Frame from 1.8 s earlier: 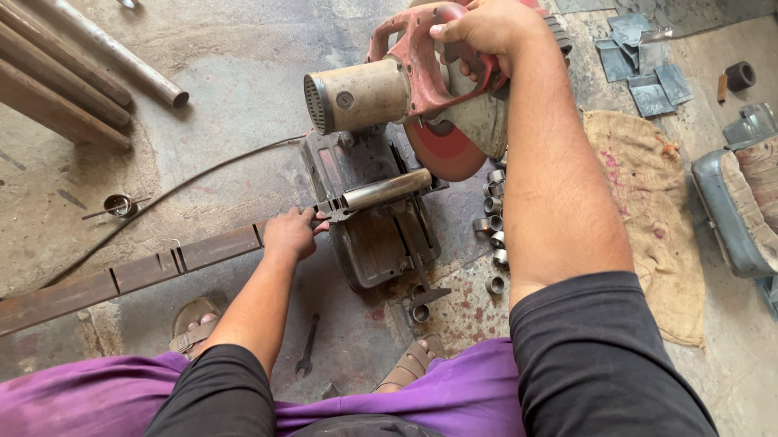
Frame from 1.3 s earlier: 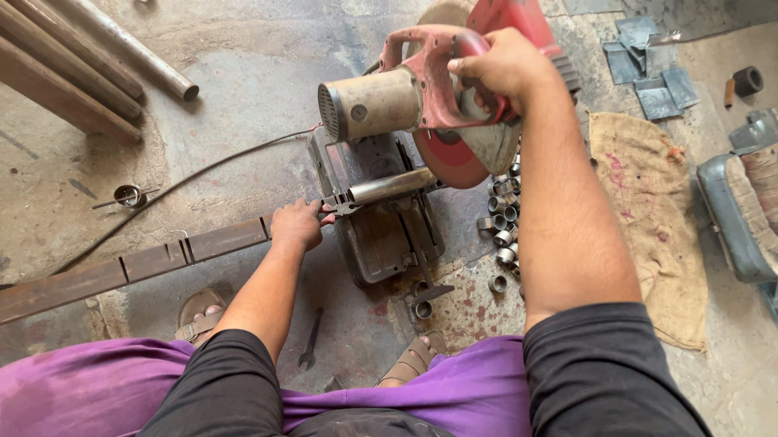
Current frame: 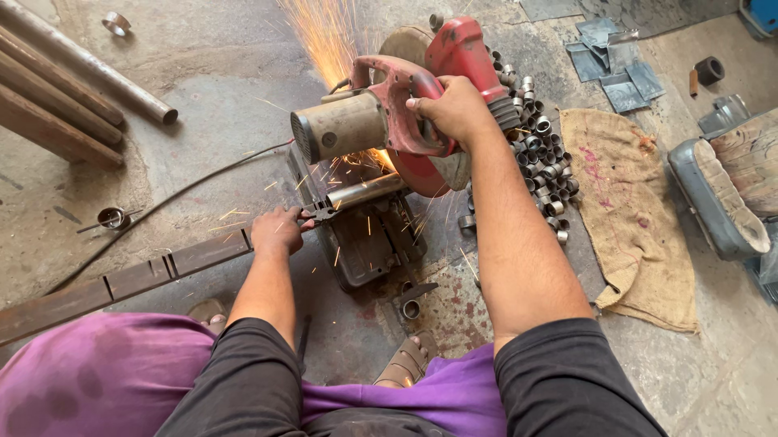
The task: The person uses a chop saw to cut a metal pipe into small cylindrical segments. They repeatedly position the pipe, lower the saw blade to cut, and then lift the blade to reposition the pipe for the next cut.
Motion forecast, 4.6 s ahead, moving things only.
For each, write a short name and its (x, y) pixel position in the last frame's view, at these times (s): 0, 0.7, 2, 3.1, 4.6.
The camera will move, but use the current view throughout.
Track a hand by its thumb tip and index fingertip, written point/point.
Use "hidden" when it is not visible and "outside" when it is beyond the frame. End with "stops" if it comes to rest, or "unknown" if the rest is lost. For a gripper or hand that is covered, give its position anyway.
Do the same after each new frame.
red chop saw: (401, 115) (400, 118) (403, 128) (402, 134) (402, 143)
right hand: (410, 106)/(418, 101) (416, 111)/(424, 111) (423, 126)/(432, 119) (426, 141)/(433, 127) (427, 161)/(434, 146)

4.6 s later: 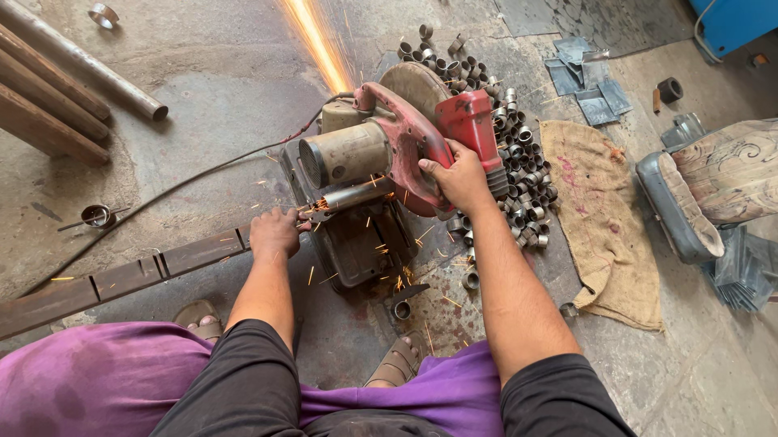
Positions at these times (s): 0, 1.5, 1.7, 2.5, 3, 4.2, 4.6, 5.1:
red chop saw: (396, 146) (396, 150) (398, 151) (386, 91) (380, 90) (373, 104) (371, 101) (378, 109)
short metal pipe: (357, 194) (357, 194) (356, 195) (341, 160) (362, 187) (356, 193) stops
left hand: (296, 227)/(292, 216) (305, 225)/(292, 216) (305, 225)/(291, 214) (303, 214)/(288, 208) (319, 225)/(302, 215) (308, 224)/(297, 218) stops
right hand: (421, 164)/(427, 149) (423, 174)/(428, 157) (419, 174)/(428, 152) (394, 38)/(401, 43) (391, 32)/(403, 40) (386, 60)/(389, 59) (385, 59)/(389, 57) (393, 86)/(401, 86)

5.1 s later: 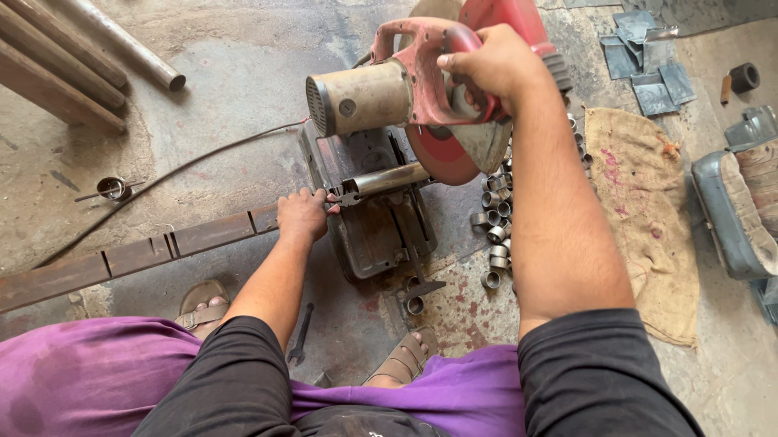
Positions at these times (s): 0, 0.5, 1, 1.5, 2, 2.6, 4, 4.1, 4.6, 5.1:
red chop saw: (422, 92) (424, 107) (425, 108) (426, 109) (428, 110) (427, 110) (426, 120) (426, 121) (425, 126) (424, 129)
right hand: (442, 65)/(450, 66) (446, 98)/(455, 100) (447, 100)/(456, 100) (448, 100)/(457, 101) (450, 100)/(460, 103) (450, 103)/(459, 105) (452, 129)/(461, 114) (452, 131)/(461, 116) (451, 139)/(460, 121) (451, 147)/(460, 131)

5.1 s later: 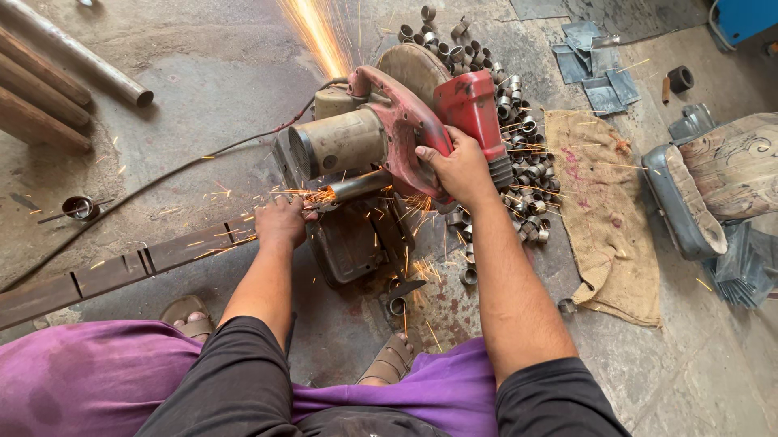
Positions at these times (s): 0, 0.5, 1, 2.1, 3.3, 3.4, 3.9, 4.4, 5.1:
red chop saw: (390, 135) (389, 139) (389, 141) (392, 143) (382, 72) (381, 72) (383, 81) (382, 97) (384, 112)
short metal pipe: (359, 186) (357, 187) (356, 187) (355, 188) (364, 160) (370, 173) stops
red-handled pliers: (314, 208) (313, 209) (314, 209) (316, 207) (324, 189) (328, 193) stops
left hand: (302, 217)/(297, 205) (312, 217)/(298, 208) (310, 217)/(297, 208) (313, 216)/(300, 206) (326, 196)/(308, 191) (329, 202)/(311, 195) stops
right hand: (418, 152)/(426, 135) (418, 158)/(424, 144) (418, 163)/(424, 146) (421, 168)/(427, 151) (393, 13)/(403, 18) (393, 13)/(404, 19) (397, 33)/(403, 36) (399, 75)/(406, 77) (406, 97)/(414, 97)

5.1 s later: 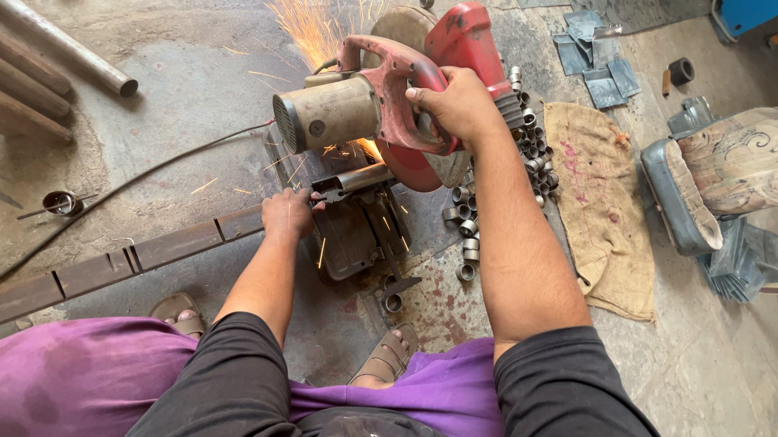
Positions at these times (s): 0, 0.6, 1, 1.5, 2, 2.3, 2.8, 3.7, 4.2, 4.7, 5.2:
red chop saw: (387, 109) (386, 107) (387, 107) (387, 108) (388, 111) (389, 113) (388, 117) (388, 124) (389, 128) (389, 131) (390, 134)
left hand: (325, 207)/(306, 196) (324, 205)/(308, 195) (323, 208)/(306, 194) (322, 207)/(305, 193) (324, 206)/(305, 194) (324, 207)/(306, 193) (315, 210)/(306, 197) (301, 213)/(305, 197) (318, 209)/(306, 196) (305, 209)/(307, 193) (320, 210)/(306, 197)
right hand: (409, 93)/(418, 93) (409, 93)/(419, 95) (409, 95)/(418, 97) (408, 98)/(419, 98) (411, 105)/(419, 103) (412, 109)/(420, 106) (412, 119)/(421, 106) (411, 134)/(421, 118) (412, 143)/(420, 129) (413, 149)/(420, 134) (414, 155)/(420, 139)

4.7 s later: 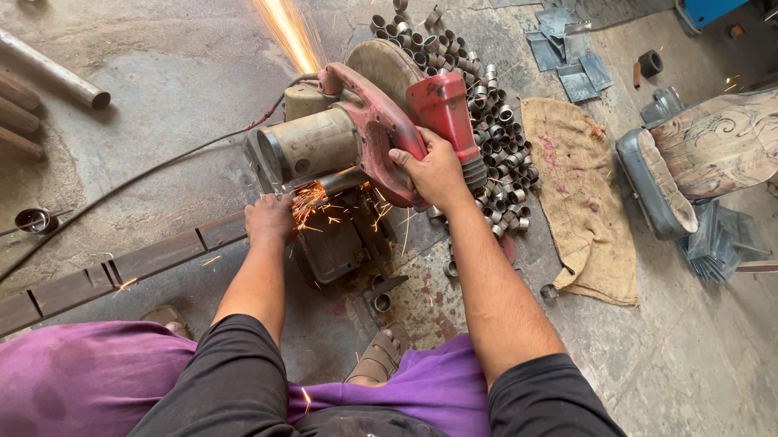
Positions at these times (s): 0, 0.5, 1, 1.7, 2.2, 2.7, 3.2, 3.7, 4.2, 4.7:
red chop saw: (366, 136) (367, 139) (368, 140) (366, 140) (358, 128) (349, 67) (345, 66) stops
short metal pipe: (342, 181) (342, 183) (342, 181) (341, 183) (340, 176) (317, 148) (326, 156) (300, 137) (327, 147) (344, 162)
red-handled pliers: (301, 203) (302, 203) (302, 202) (304, 204) (302, 201) (290, 185) (291, 189) (268, 168) (291, 175) (305, 184)
left hand: (287, 213)/(289, 197) (302, 214)/(287, 202) (289, 216)/(288, 201) (300, 214)/(290, 201) (306, 210)/(291, 200) (291, 193)/(275, 189) (292, 194)/(279, 188) (269, 175)/(254, 169) (292, 181)/(278, 172) (306, 192)/(298, 188)
right hand: (391, 154)/(398, 137) (392, 160)/(399, 142) (394, 161)/(400, 144) (395, 163)/(401, 144) (388, 143)/(397, 124) (357, 7)/(367, 18) (354, 3)/(363, 8) (351, 4)/(362, 14) (356, 6)/(368, 17) (352, 14)/(360, 17)

